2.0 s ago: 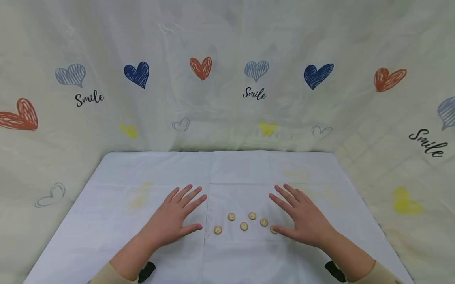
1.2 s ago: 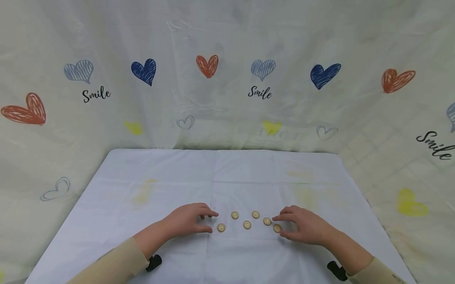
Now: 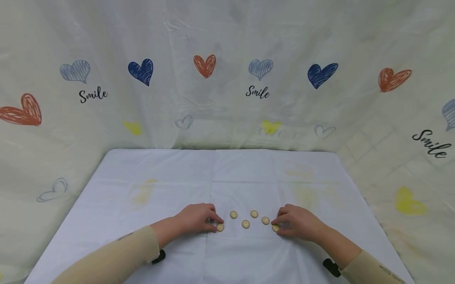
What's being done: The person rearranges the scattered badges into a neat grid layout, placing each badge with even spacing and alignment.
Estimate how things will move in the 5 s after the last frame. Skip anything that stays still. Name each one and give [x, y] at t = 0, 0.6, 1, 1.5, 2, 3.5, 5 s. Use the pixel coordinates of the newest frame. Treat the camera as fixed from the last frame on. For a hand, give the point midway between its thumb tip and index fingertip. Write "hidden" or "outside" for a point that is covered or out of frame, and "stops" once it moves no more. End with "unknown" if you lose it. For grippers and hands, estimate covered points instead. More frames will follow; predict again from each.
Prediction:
round gold badge: [275, 228] [276, 222] [276, 211] [270, 193] [267, 189] stops
right hand: [282, 231] [283, 224] [283, 214] [276, 196] [273, 190] [277, 209] [271, 221]

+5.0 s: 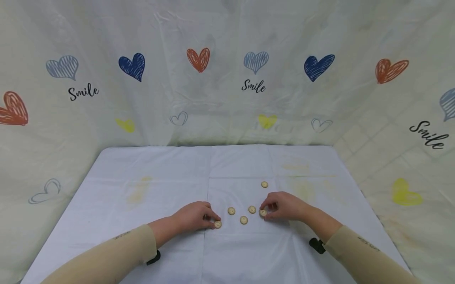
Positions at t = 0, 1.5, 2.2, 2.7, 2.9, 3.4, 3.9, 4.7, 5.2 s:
round gold badge: [263, 213] [252, 184] stops
round gold badge: [252, 209] [252, 209] [252, 209] [252, 209] [252, 209] [252, 209] [252, 209] [250, 204] [242, 191]
right hand: [269, 216] [257, 187] [261, 184] [264, 197] [263, 202] [259, 210] [258, 212] [256, 206] [248, 193]

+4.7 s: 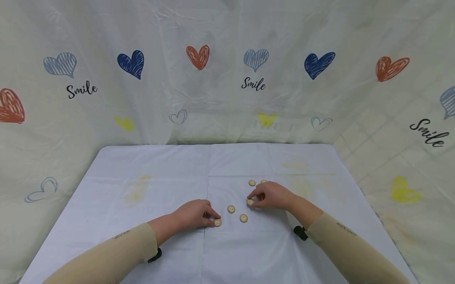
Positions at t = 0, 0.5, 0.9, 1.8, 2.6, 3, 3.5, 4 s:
round gold badge: [250, 202] [242, 189] [237, 184] stops
right hand: [256, 205] [248, 191] [243, 186] [243, 186] [266, 203] [256, 214] [250, 221] [250, 222]

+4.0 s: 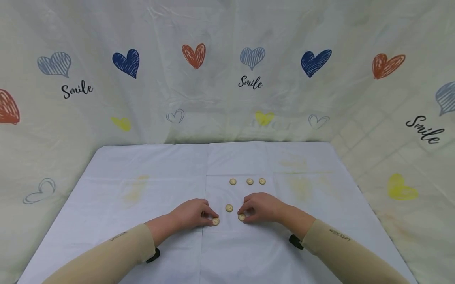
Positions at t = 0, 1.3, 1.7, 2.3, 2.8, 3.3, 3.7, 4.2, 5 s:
round gold badge: [242, 217] [264, 192] stops
round gold badge: [229, 208] [229, 208] [229, 208] [229, 208] [229, 208] [229, 208] [229, 208] [229, 209] [240, 196]
right hand: [247, 220] [271, 195] [272, 195] [271, 193] [256, 199] [235, 207] [235, 211] [234, 211] [245, 199]

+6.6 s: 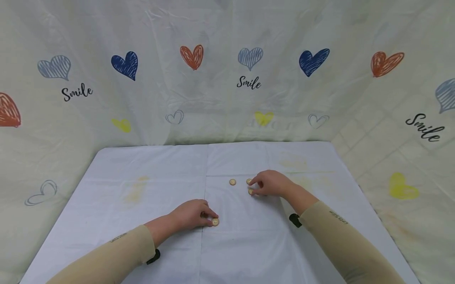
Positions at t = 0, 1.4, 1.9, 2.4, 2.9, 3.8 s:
round gold badge: [215, 222] [215, 222] [215, 222] [215, 223] [216, 208] [231, 191]
left hand: [220, 224] [220, 225] [221, 225] [220, 225] [222, 210] [238, 193]
right hand: [256, 191] [272, 196] stops

